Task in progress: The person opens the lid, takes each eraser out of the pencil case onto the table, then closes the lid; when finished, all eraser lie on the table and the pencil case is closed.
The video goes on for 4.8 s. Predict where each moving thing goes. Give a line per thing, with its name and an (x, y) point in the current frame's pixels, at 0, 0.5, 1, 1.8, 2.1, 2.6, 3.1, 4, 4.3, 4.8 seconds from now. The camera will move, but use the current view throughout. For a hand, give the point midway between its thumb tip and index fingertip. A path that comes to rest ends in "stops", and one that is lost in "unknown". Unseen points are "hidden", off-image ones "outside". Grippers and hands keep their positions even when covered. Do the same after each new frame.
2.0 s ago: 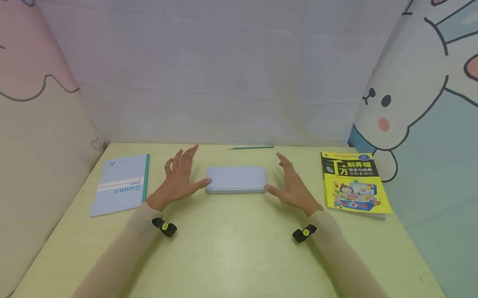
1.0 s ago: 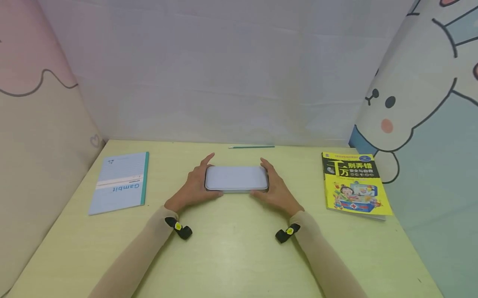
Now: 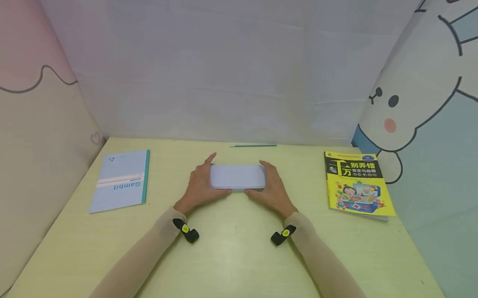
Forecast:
pale blue pencil case: (238, 178) (239, 177) (238, 177) (238, 177) (238, 176) (238, 170) stops
right hand: (252, 175) (252, 176) (256, 172) (262, 165) (262, 161) (260, 151) (259, 146) (259, 149) (259, 151) (259, 154)

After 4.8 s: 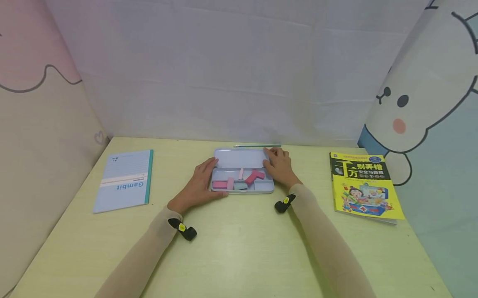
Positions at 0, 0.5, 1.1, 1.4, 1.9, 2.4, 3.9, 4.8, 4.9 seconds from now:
reddish pink eraser: (251, 178) (251, 178) (251, 178) (251, 178) (251, 179) (250, 180) (284, 162) stops
right hand: (263, 155) (264, 153) (261, 158) (253, 171) (250, 177) (250, 179) (282, 162) (284, 157) (282, 157)

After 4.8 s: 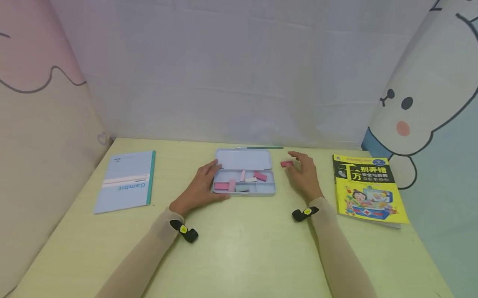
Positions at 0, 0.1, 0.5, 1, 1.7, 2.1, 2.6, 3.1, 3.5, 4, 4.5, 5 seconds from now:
rose pink eraser: (261, 176) (261, 176) (261, 176) (261, 176) (259, 176) (260, 176) (262, 172) (281, 160) (298, 160) (302, 166) stops
right hand: (286, 159) (284, 159) (273, 161) (263, 176) (260, 175) (260, 175) (261, 171) (281, 158) (299, 158) (304, 163) (305, 157) (300, 152)

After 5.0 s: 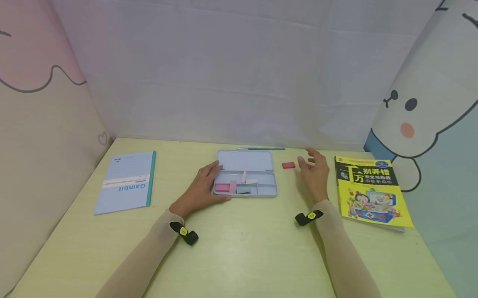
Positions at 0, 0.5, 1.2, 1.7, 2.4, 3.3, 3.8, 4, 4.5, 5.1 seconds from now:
light pink eraser: (233, 187) (233, 187) (233, 187) (233, 187) (233, 187) (232, 188) (232, 188) (236, 183) (256, 169) (283, 168)
right hand: (302, 153) (286, 150) (255, 164) (236, 183) (232, 187) (228, 192) (230, 188) (234, 183) (255, 167) (285, 162)

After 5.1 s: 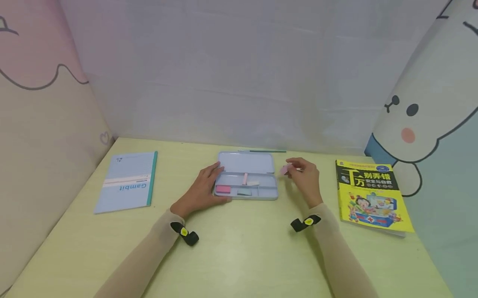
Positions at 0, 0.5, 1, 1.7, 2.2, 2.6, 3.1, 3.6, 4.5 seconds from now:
right hand: (286, 164) (291, 171) (293, 174) (294, 172) (282, 165) (266, 170) (255, 177) (247, 177) (244, 180)

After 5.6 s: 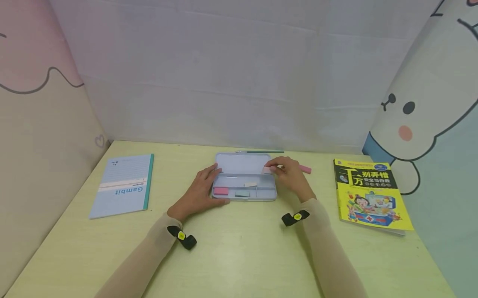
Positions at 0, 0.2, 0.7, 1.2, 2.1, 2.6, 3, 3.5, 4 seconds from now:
pale pink and white eraser: (267, 170) (276, 169) (297, 172) (305, 178) (304, 177) (306, 176) hidden hidden hidden
right hand: (267, 168) (277, 167) (299, 169) (306, 175) (306, 174) (304, 170) (296, 168) (282, 174) (272, 179)

